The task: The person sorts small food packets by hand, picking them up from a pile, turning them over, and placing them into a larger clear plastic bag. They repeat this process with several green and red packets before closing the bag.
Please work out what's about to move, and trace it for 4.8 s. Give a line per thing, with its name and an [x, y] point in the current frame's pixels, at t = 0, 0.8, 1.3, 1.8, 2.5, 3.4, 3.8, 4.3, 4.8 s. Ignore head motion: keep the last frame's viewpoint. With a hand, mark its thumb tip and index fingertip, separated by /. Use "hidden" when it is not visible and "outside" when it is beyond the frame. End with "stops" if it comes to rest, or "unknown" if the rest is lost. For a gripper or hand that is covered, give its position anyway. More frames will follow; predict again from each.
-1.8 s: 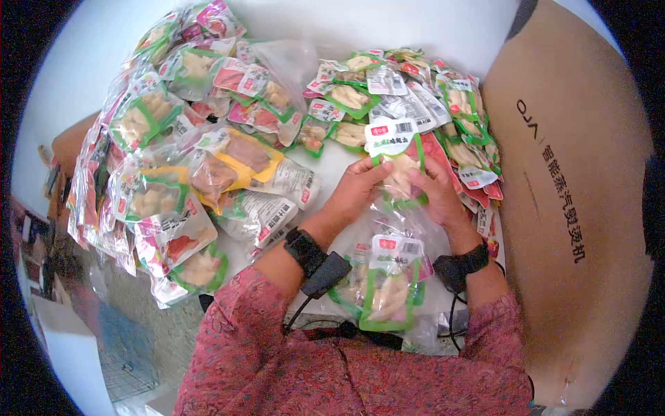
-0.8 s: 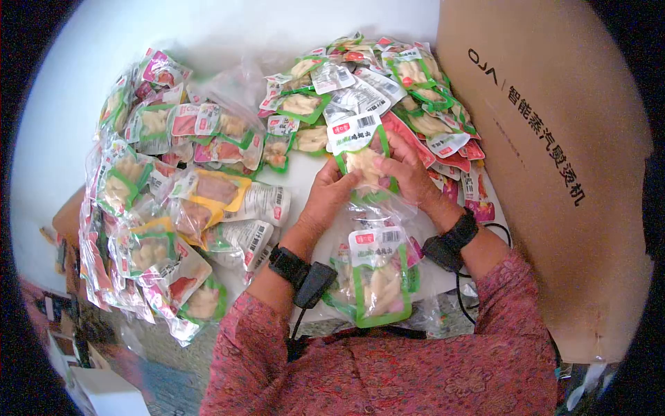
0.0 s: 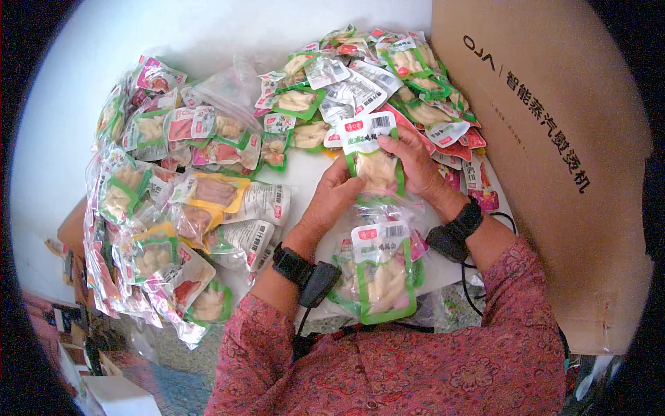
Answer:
clear plastic zip bag: [379, 256] [379, 256] [379, 256] [379, 256] [379, 256] [379, 256] [379, 256] [379, 256] [375, 238]
large green chicken packet: [373, 157] [373, 152] [371, 152] [370, 153] [374, 154] [372, 148] [380, 139] [382, 135] [364, 180]
left hand: [363, 180]/[368, 157] [366, 174]/[367, 150] [361, 172]/[362, 148] [354, 164]/[360, 153] [362, 169]/[364, 152] [360, 165]/[371, 164] [368, 179]/[369, 156] [364, 173]/[364, 153] [350, 162]/[350, 158]
right hand: [384, 138]/[371, 137] [384, 137]/[373, 138] [385, 135]/[374, 139] [382, 138]/[372, 138] [386, 135]/[375, 135] [388, 129]/[383, 127] [402, 119]/[399, 115] [402, 120]/[400, 109] [386, 145]/[375, 129]

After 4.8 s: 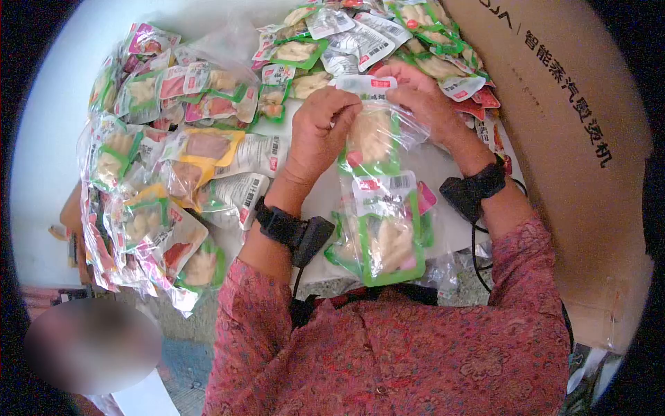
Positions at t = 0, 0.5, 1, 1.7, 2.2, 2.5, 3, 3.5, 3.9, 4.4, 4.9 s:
clear plastic zip bag: [380, 192] [368, 196] [371, 199] [369, 212] [381, 213] stops
large green chicken packet: [369, 127] [381, 227] stops
small green chicken feet packet: [272, 96] [272, 96] [272, 96] [270, 95] [339, 75] [353, 105] [368, 120] [370, 123] [371, 123] [376, 119] [373, 117]
left hand: [353, 109]/[353, 104] [344, 100]/[342, 96] [355, 114]/[352, 110] [357, 133]/[355, 121] [322, 98]/[344, 92] [341, 102]/[357, 91] [353, 106]/[365, 104] [352, 108]/[366, 105] [345, 101]/[366, 103] [345, 102]/[358, 110] [346, 102]/[354, 113]
right hand: [394, 92]/[381, 76] [377, 144]/[364, 146] [386, 109]/[381, 115] [272, 92]/[268, 88] [352, 51]/[347, 60] [383, 82]/[375, 85] [387, 92]/[373, 94] [388, 91]/[372, 93] [391, 90]/[373, 89] [396, 84]/[378, 82] [396, 84]/[379, 84]

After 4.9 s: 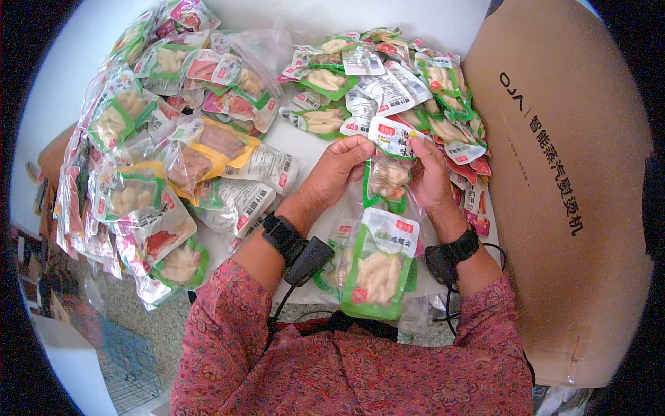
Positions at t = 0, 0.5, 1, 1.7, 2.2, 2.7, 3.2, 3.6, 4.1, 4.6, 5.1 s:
clear plastic zip bag: [376, 250] [376, 250] [376, 250] [376, 250] [376, 235] [370, 243] [380, 227] [384, 236] [381, 229] [382, 229] [380, 243]
small green chicken feet packet: [392, 163] [390, 163] [387, 163] [408, 142] [384, 170] [345, 240] stops
pink and white snack packet: [359, 109] [359, 109] [359, 109] [359, 109] [359, 109] [359, 109] [359, 109] [359, 109] [355, 113] [376, 100] [369, 135]
left hand: [371, 143]/[375, 155] [369, 143]/[374, 153] [366, 141]/[373, 149] [380, 172]/[374, 163] [372, 148]/[372, 145] [388, 153]/[387, 151] [373, 149]/[368, 149] [374, 173]/[369, 172] [366, 146]/[362, 149] [367, 144]/[363, 150] [353, 125]/[361, 135]
right hand: [417, 139]/[402, 134] [420, 138]/[401, 130] [417, 140]/[400, 131] [443, 128]/[432, 125] [409, 145]/[396, 133] [381, 212]/[362, 212] [413, 136]/[401, 132] [410, 138]/[405, 132] [367, 129]/[359, 104] [392, 114]/[389, 96] [392, 137]/[388, 140]

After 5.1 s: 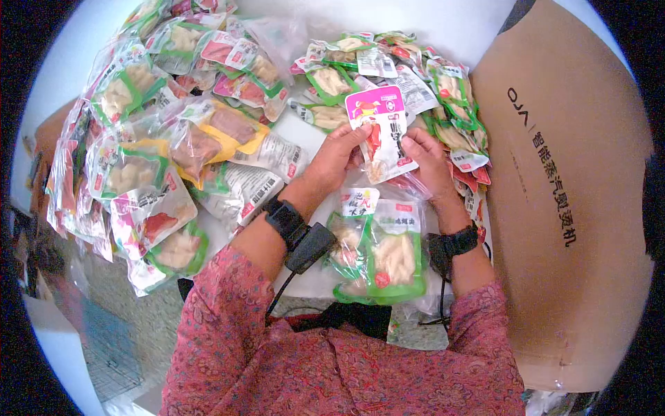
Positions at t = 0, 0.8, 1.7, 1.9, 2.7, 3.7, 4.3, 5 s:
pink and white snack packet: [381, 134] [388, 138] [398, 137] [402, 133] [397, 137] [406, 134] [410, 126] [407, 125]
left hand: [367, 123]/[373, 133] [374, 144]/[380, 133] [382, 146]/[389, 133] [385, 151]/[391, 153] [385, 152]/[390, 148] [375, 134]/[388, 142] [388, 160]/[392, 157] [384, 154]/[388, 148]
right hand: [403, 139]/[398, 142] [406, 143]/[402, 148] [413, 140]/[402, 131] [420, 135]/[411, 135] [410, 140]/[399, 131] [423, 134]/[406, 128] [421, 133]/[413, 126] [433, 130]/[412, 125]

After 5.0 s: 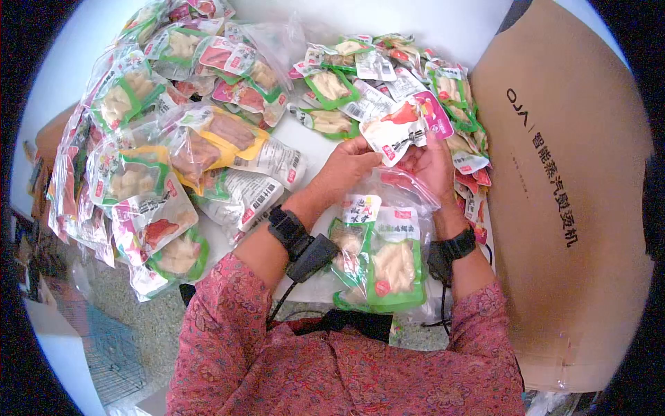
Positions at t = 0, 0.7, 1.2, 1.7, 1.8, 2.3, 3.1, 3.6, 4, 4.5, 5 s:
clear plastic zip bag: [384, 242] [384, 242] [383, 242] [393, 237] [393, 237] [389, 233] [393, 247] [398, 237] [391, 243] stops
pink and white snack packet: [406, 128] [405, 129] [411, 134] [412, 163] [405, 180] [402, 257] stops
red snack packet: hidden hidden [416, 170] hidden hidden hidden [406, 165] [414, 138] [419, 152] [411, 137] [415, 129]
left hand: [384, 158]/[387, 151] [384, 156]/[388, 161] [382, 155]/[380, 166] [394, 161]/[395, 162] [394, 159]/[394, 159] [384, 144]/[380, 147] [390, 185]/[385, 188] [377, 143]/[379, 151] [391, 170]/[394, 174] [391, 158]/[396, 157] [385, 156]/[389, 158]
right hand: [432, 133]/[411, 128] [432, 130]/[417, 120] [441, 131]/[431, 122] [435, 137]/[423, 126] [425, 146]/[410, 134] [403, 169]/[381, 169] [415, 157]/[416, 141] [413, 154]/[417, 124] [445, 127]/[405, 116] [422, 137]/[414, 130] [440, 130]/[430, 123]

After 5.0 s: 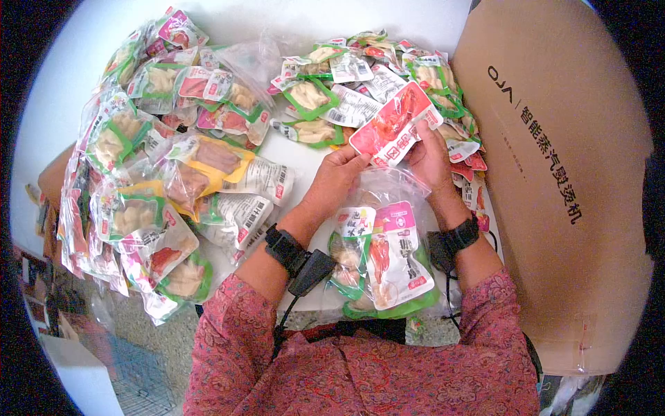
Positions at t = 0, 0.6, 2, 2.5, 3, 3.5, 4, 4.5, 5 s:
red snack packet: [395, 126] [391, 126] [388, 125] [388, 127] [389, 127] [389, 127] [389, 127] [387, 126] [362, 133]
left hand: [368, 158]/[373, 159] [370, 159]/[377, 160] [363, 155]/[365, 152] [362, 153]/[365, 152] [363, 153]/[366, 155] [363, 154]/[366, 155] [362, 154]/[366, 156] [359, 150]/[363, 152] [337, 134]/[336, 128]
right hand: [420, 122]/[410, 117] [426, 121]/[409, 118] [423, 124]/[409, 126] [422, 124]/[409, 124] [424, 125]/[409, 122] [424, 124]/[409, 123] [424, 125]/[409, 123] [420, 125]/[407, 124] [380, 155]/[373, 142]

